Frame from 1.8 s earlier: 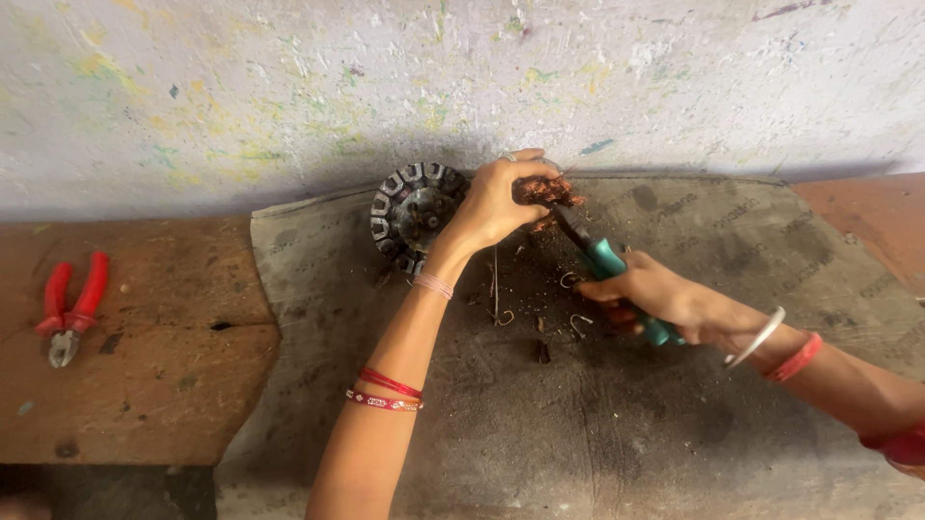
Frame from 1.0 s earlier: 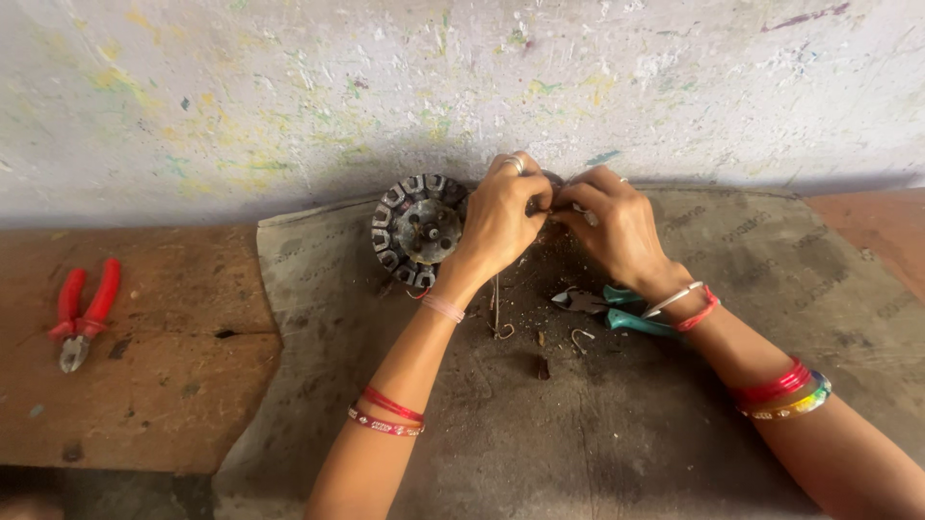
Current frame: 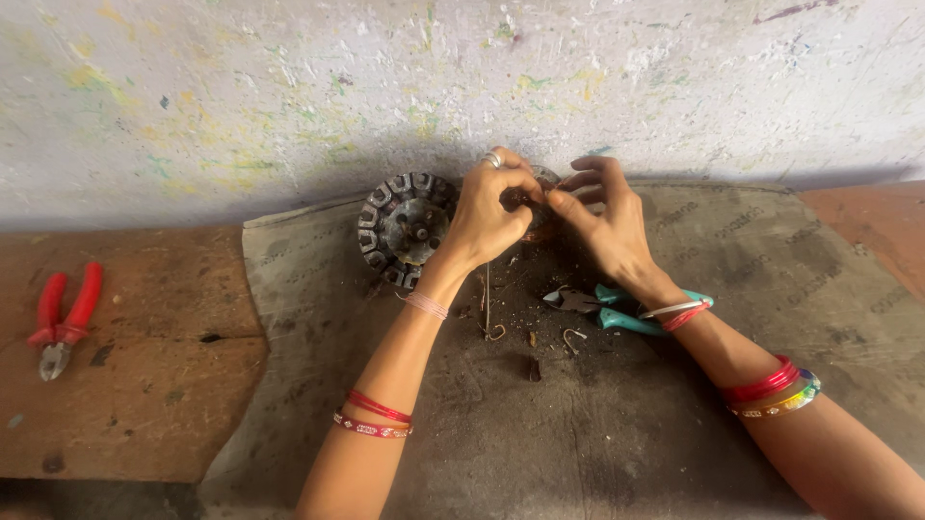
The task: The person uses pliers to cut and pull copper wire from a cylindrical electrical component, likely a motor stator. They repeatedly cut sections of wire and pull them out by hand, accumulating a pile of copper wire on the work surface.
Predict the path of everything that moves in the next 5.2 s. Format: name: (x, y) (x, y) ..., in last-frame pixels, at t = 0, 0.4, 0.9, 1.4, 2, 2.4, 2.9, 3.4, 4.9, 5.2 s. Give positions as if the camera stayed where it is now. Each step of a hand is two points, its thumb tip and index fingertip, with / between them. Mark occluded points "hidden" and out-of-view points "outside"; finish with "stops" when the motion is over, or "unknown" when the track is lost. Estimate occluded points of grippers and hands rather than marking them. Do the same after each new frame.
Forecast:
left hand: (522, 210)/(532, 207) (527, 215)/(523, 209) (540, 200)/(532, 195) (526, 191)/(535, 200) (538, 205)/(532, 195) (539, 207)/(535, 206) (536, 210)/(531, 205) (531, 207)/(528, 200) stops

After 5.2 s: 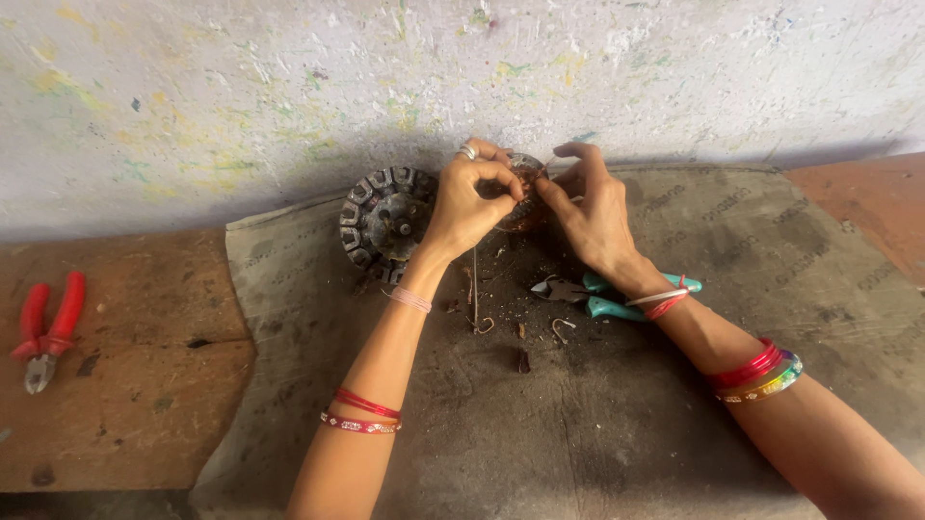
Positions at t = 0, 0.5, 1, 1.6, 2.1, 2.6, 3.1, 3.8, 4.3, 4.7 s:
teal-handled cutting pliers: (588, 296) (588, 296) (588, 296) (584, 296) (571, 261) (562, 250) (562, 251) (573, 269) (583, 297) (583, 297)
right hand: (542, 185)/(560, 151) (560, 197)/(558, 175) (619, 339)/(609, 262) (623, 310)/(644, 303) (585, 280)/(584, 289) (579, 272)/(573, 285) (568, 290)/(560, 287) (565, 310)/(599, 313) (546, 219)/(540, 165) (531, 201)/(541, 160)

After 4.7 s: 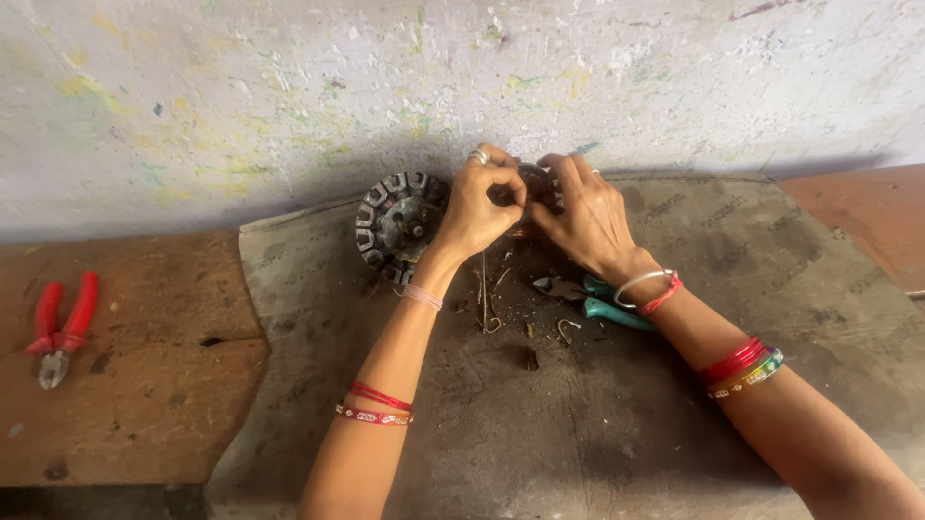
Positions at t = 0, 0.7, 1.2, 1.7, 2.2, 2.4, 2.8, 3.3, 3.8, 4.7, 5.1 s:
left hand: (518, 208)/(517, 204) (514, 214)/(510, 218) (534, 218)/(514, 218) (519, 192)/(507, 187) (517, 206)/(509, 175) (516, 208)/(512, 176) (517, 206)/(517, 179) (512, 206)/(520, 191) (516, 206)/(513, 183) (509, 206)/(506, 170) (511, 206)/(522, 196)
right hand: (537, 203)/(547, 162) (546, 206)/(544, 173) (544, 202)/(543, 190) (550, 193)/(560, 169) (552, 202)/(546, 193) (544, 204)/(534, 192) (557, 210)/(535, 190) (555, 209)/(556, 179) (546, 206)/(550, 169) (530, 210)/(543, 175) (545, 190)/(550, 173)

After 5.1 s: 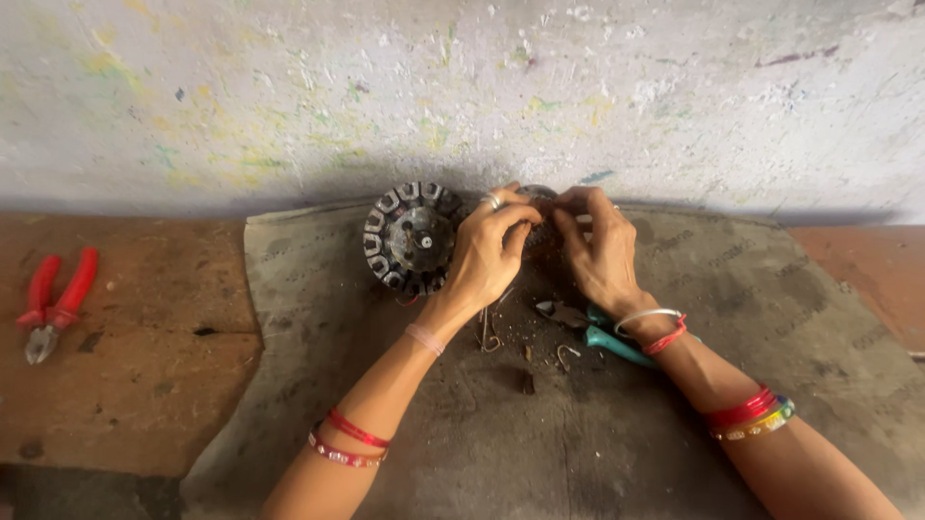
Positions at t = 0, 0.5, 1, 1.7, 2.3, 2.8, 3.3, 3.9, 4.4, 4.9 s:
teal-handled cutting pliers: (591, 325) (591, 325) (591, 325) (591, 325) (591, 325) (591, 325) (589, 319) (568, 281) (564, 271) (561, 271)
left hand: (524, 227)/(535, 218) (530, 221)/(528, 213) (516, 213)/(525, 201) (522, 242)/(525, 212) (518, 221)/(532, 208) stops
right hand: (560, 213)/(566, 197) (565, 215)/(561, 200) (568, 212)/(561, 201) (573, 214)/(567, 200) (573, 215)/(569, 201) (620, 376)/(608, 296) (620, 329)/(617, 312) (571, 299)/(569, 311) (568, 291)/(568, 305) (564, 305)/(564, 311)

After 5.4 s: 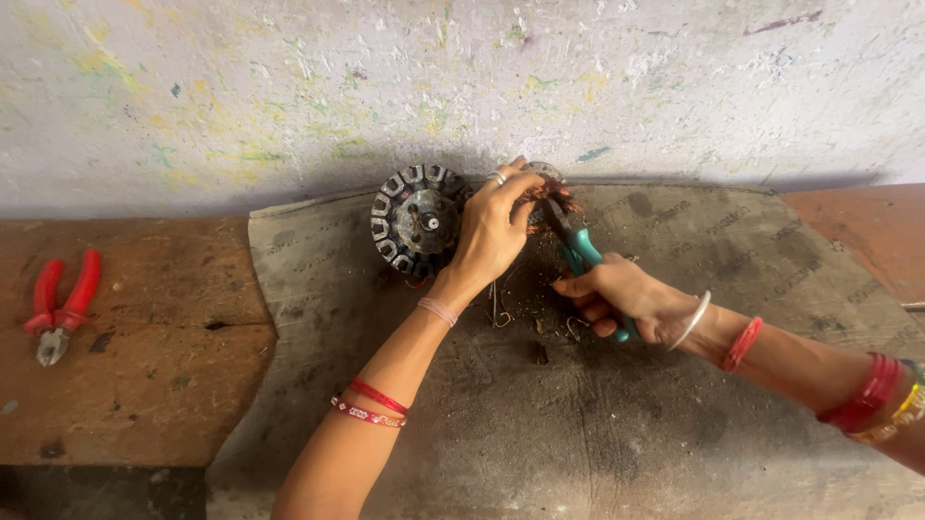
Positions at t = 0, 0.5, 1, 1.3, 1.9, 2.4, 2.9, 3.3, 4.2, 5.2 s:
teal-handled cutting pliers: (578, 251) (609, 294) (605, 297) (605, 297) (605, 297) (605, 297) (605, 297) (605, 297) (605, 297) (598, 294)
right hand: (559, 287)/(588, 288) (610, 302)/(626, 281) (548, 208)/(555, 159) (548, 202)/(555, 164) (563, 194)/(565, 175) (553, 205)/(558, 180) (565, 209)/(559, 198) (555, 217)/(562, 176) (567, 211)/(567, 198) (642, 315)/(646, 310)

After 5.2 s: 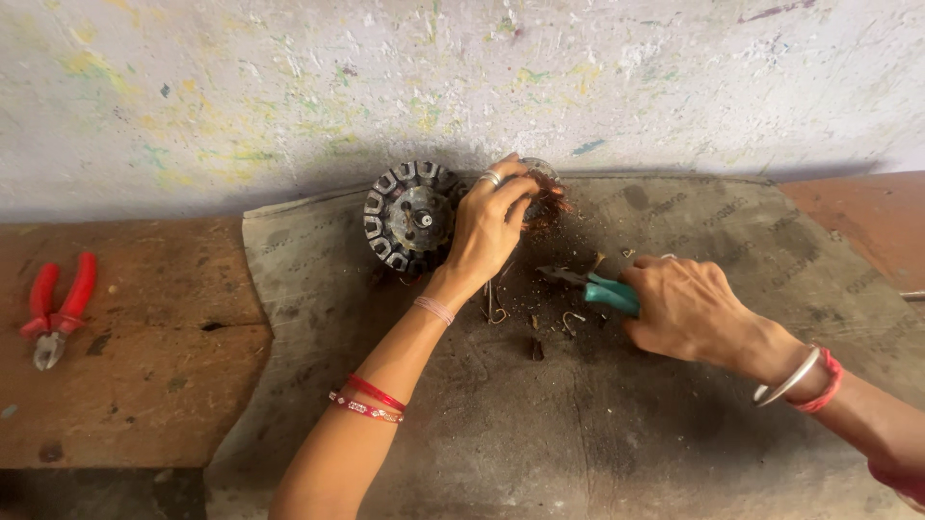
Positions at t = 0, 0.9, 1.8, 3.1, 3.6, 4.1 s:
teal-handled cutting pliers: (597, 289) (576, 247) (590, 294) stops
left hand: (528, 202)/(533, 193) (528, 200)/(532, 195) (526, 186)/(522, 186) (516, 182)/(524, 167) (528, 201)/(518, 176) (530, 201)/(533, 196)
right hand: (642, 309)/(646, 304) (581, 275)/(572, 286) (587, 294)/(614, 270) (588, 177)/(574, 163) (558, 203)/(562, 180) (564, 217)/(563, 206)

